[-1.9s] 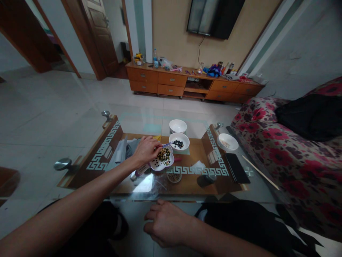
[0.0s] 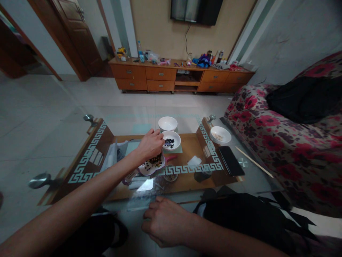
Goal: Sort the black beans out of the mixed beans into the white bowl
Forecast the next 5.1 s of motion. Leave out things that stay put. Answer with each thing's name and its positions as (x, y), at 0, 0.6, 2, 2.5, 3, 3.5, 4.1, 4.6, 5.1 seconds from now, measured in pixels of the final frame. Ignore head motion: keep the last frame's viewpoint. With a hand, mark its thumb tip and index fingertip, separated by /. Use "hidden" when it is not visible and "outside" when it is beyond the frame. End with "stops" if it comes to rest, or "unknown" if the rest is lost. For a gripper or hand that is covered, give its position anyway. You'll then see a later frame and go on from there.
metal tweezers: (166, 141) (167, 142) (142, 154) (145, 159) (151, 161) stops
left hand: (161, 144)/(160, 147) (161, 145)/(161, 148) (138, 155)/(138, 155) (141, 160)/(143, 160) (145, 162)/(147, 163) (147, 161)/(147, 163) (146, 162)/(148, 163) (145, 163)/(147, 164) (146, 163)/(145, 167)
right hand: (149, 237)/(153, 230) (149, 236)/(154, 230) (148, 225)/(152, 221) (148, 228)/(152, 223) stops

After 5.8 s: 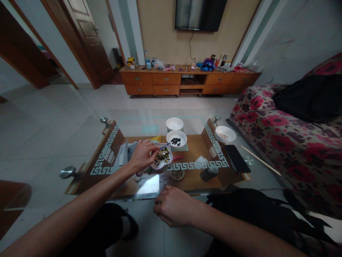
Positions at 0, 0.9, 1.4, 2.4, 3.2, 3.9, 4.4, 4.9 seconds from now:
metal tweezers: (163, 146) (168, 142) (159, 148) (160, 157) (161, 156) (160, 156) (161, 154) (166, 143)
left hand: (158, 150)/(160, 151) (165, 145)/(167, 145) (156, 151)/(158, 150) (156, 160)/(157, 161) (157, 160)/(159, 159) (156, 159)/(157, 161) (157, 157)/(158, 159) (162, 145)/(165, 147)

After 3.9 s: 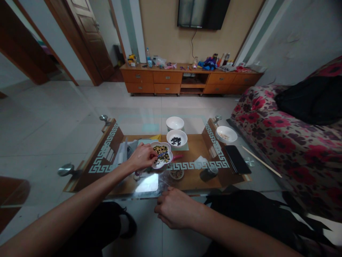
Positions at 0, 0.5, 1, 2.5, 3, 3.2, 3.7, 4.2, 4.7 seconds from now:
metal tweezers: (160, 156) (160, 154) (166, 143) (159, 156) stops
left hand: (156, 158)/(156, 161) (156, 156)/(157, 158) (161, 145)/(164, 146) (154, 158)/(153, 162) (155, 158)/(151, 162) (155, 156)/(154, 160) (154, 157)/(153, 160) (154, 156)/(156, 156) (154, 158)/(155, 159)

